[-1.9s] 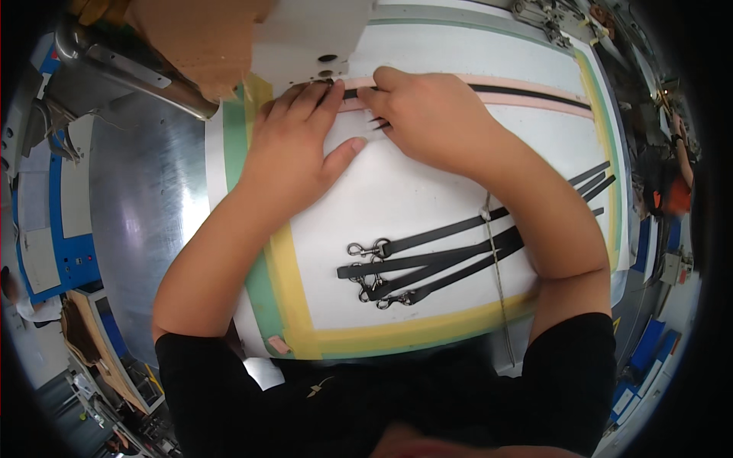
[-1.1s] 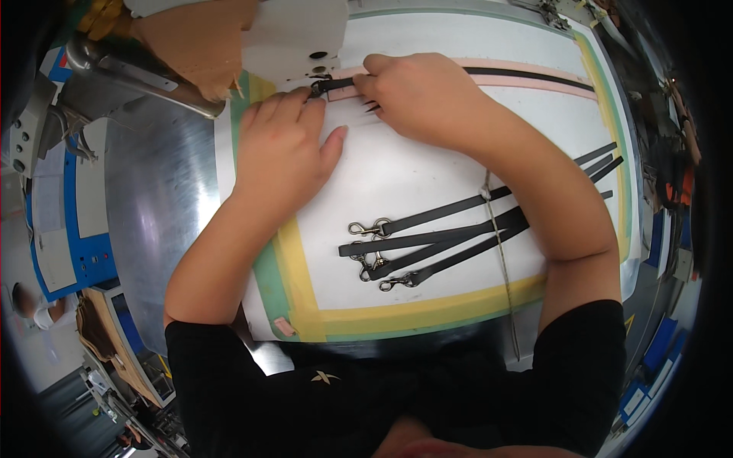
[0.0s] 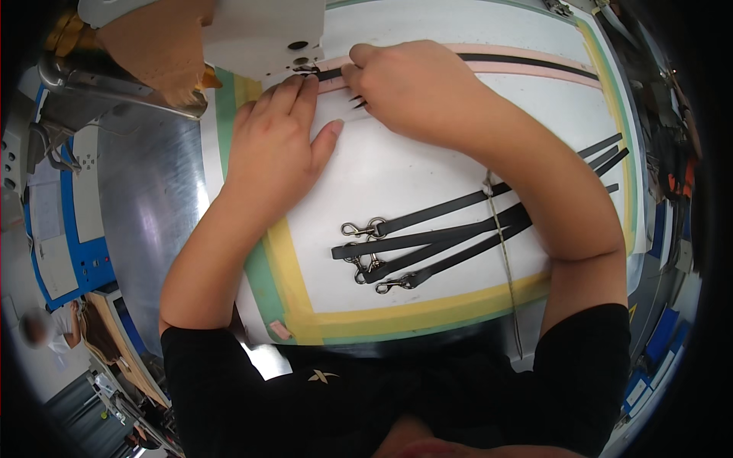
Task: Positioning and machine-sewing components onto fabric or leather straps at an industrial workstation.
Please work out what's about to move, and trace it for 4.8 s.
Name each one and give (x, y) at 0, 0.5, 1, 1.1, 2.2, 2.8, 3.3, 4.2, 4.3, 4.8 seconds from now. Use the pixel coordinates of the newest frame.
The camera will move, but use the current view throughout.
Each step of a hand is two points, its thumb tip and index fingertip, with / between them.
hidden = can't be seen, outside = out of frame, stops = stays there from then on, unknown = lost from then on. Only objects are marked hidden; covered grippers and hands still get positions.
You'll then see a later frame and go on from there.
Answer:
black leather strap with snap hook: (464, 57) (464, 57) (464, 58) (465, 57) (500, 56) (457, 51) (446, 48) (440, 46) (433, 46) (424, 45)
left hand: (329, 124)/(312, 77) (334, 124)/(316, 78) (333, 128)/(315, 79) (333, 127)/(314, 78) (364, 113)/(328, 70) (391, 104)/(355, 63) (413, 99)/(373, 52) (458, 96)/(421, 48) unknown
right hand: (382, 87)/(376, 86) (382, 89)/(381, 90) (384, 90)/(381, 92) (383, 89)/(379, 91) (418, 73)/(402, 64) (440, 70)/(417, 57) (482, 73)/(468, 55) (545, 75)/(527, 58) (540, 76)/(526, 60) (523, 72)/(512, 65)

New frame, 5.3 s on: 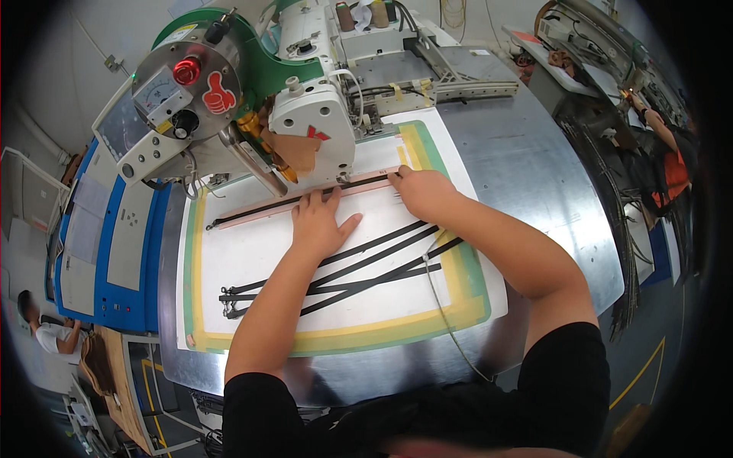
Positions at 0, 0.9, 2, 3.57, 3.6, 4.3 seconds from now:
black leather strap with snap hook: (304, 198) (280, 205) (284, 204) (297, 199) (295, 200) (341, 187)
left hand: (357, 218)/(336, 191) (351, 222)/(332, 193) (238, 242)/(228, 221) (248, 231)/(231, 216) (248, 231)/(231, 215) (294, 221)/(272, 209)
right hand: (409, 190)/(399, 179) (377, 202)/(367, 192) (391, 198)/(381, 189) (394, 179)/(384, 170) (392, 182)/(379, 174) (450, 176)/(438, 165)

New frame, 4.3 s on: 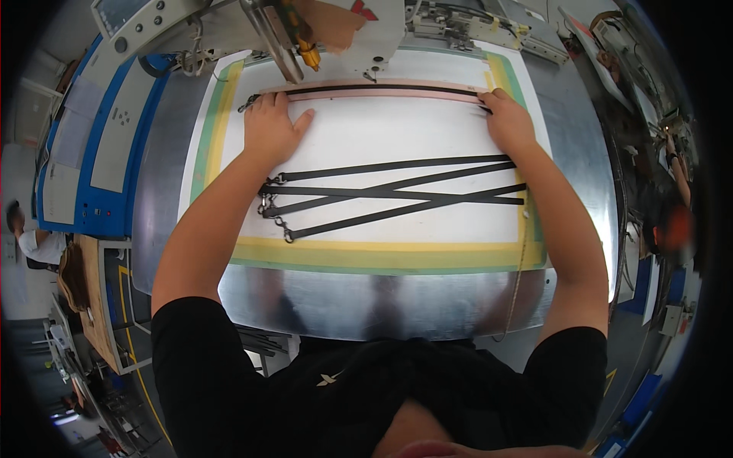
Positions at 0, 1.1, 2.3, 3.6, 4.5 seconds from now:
black leather strap with snap hook: (372, 87) (473, 93) (459, 89) (456, 90) (472, 93)
black thread snips on a cord: (488, 110) (417, 106) (402, 111) (403, 114) (403, 108)
left hand: (308, 113)/(284, 97) (381, 123)/(370, 86) (374, 112)/(362, 87) (375, 114)/(363, 87) (394, 119)/(378, 86)
right hand: (492, 112)/(482, 97) (435, 108)/(434, 99) (416, 109)/(404, 88) stops

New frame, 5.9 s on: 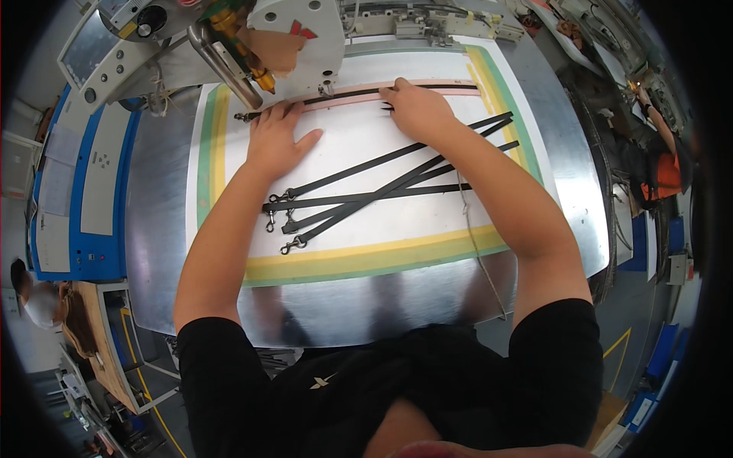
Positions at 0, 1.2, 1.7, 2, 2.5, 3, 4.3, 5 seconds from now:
black leather strap with snap hook: (357, 93) (337, 99) (310, 104) (289, 109) (281, 110) (273, 114) (239, 128) (265, 211)
black thread snips on a cord: (388, 108) (432, 104) (403, 109) (385, 111) (380, 117) (382, 122) (365, 125) (368, 116)
left hand: (316, 134)/(299, 105) (360, 128)/(342, 97) (359, 130)/(338, 99) (356, 131)/(336, 100) (359, 130)/(340, 99) (346, 132)/(330, 103) (152, 145)/(146, 167) (182, 311)/(194, 325)
right hand: (399, 107)/(387, 93) (443, 107)/(430, 96) (415, 110)/(404, 95) (399, 111)/(387, 95) (390, 119)/(378, 101) (390, 125)/(381, 113) (380, 130)/(374, 119) (375, 125)/(372, 111)

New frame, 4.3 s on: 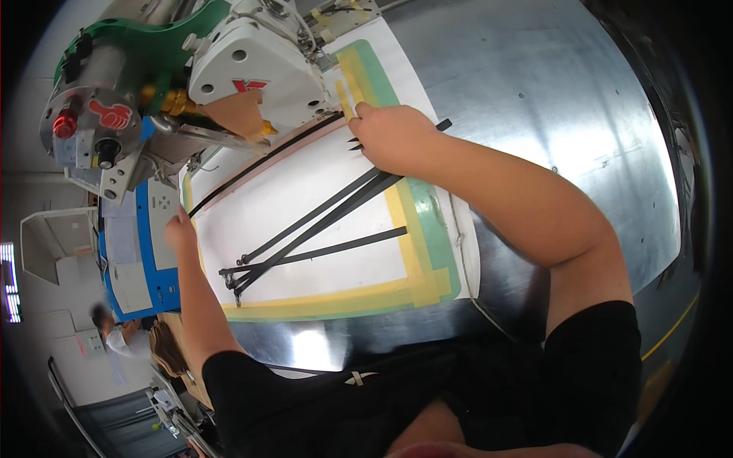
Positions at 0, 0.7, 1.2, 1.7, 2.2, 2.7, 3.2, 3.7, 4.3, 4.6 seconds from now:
black leather strap with snap hook: (259, 161) (301, 235) (300, 248) (274, 272) (213, 337) (226, 407) hidden hidden hidden hidden
black leather strap with snap hook: (315, 213) (315, 213) (315, 213) (315, 213) (315, 213) (315, 213) (315, 213) (315, 213) (318, 202) (302, 186)
black thread snips on a cord: (356, 144) (352, 137) (340, 133) (428, 199) (429, 203) (439, 185) (443, 184) (429, 221) (421, 227) (418, 225)
left hand: (183, 205)/(186, 222) (243, 337)/(256, 345) (244, 340)/(257, 350) (270, 291)/(254, 285) (219, 343)/(213, 337) (212, 402)/(219, 398) (332, 388)/(321, 373) (238, 363)/(237, 364) (259, 247)/(251, 244) (244, 242)/(240, 242)
right hand: (374, 145)/(367, 132) (362, 145)/(354, 129) (357, 133)/(348, 127) (413, 208)/(406, 191) (407, 214)/(401, 212) (417, 196)/(415, 199) (423, 192)/(421, 198) (408, 233)/(411, 240) (398, 240)/(403, 240) (396, 237)/(404, 237)

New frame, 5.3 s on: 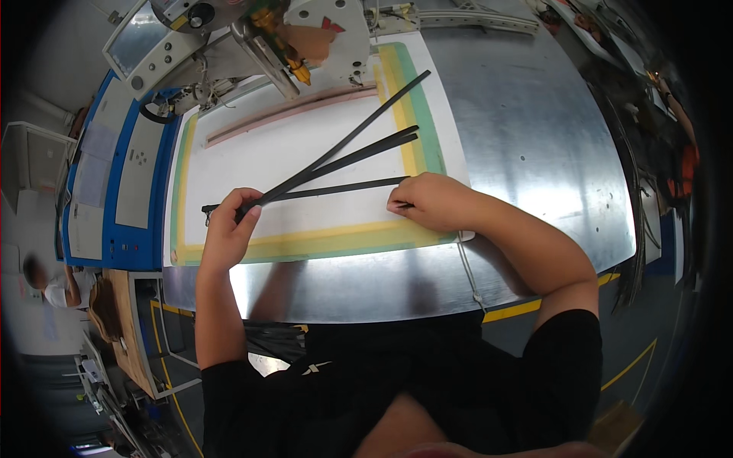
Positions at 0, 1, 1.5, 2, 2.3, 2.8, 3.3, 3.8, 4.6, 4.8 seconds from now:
black leather strap with snap hook: (334, 150) (433, 122) (454, 127) (452, 93) (457, 95) (464, 90) stops
black thread snips on a cord: (407, 206) (439, 108) (406, 130) (403, 94) (406, 103) (400, 105) stops
left hand: (256, 207)/(257, 198) (350, 138)/(346, 128) (368, 127)/(362, 115) (363, 120)/(350, 100) (346, 117)/(360, 100) (345, 113)/(364, 99) (346, 116)/(359, 97) (347, 117)/(361, 98) stops
right hand: (393, 210)/(398, 208) (434, 111)/(419, 94) (409, 131)/(392, 118) (404, 95)/(383, 88) (413, 99)/(390, 96) (406, 95)/(384, 99) (404, 97)/(387, 100) (404, 98)/(386, 97) (392, 107)/(388, 100) (400, 97)/(388, 99)

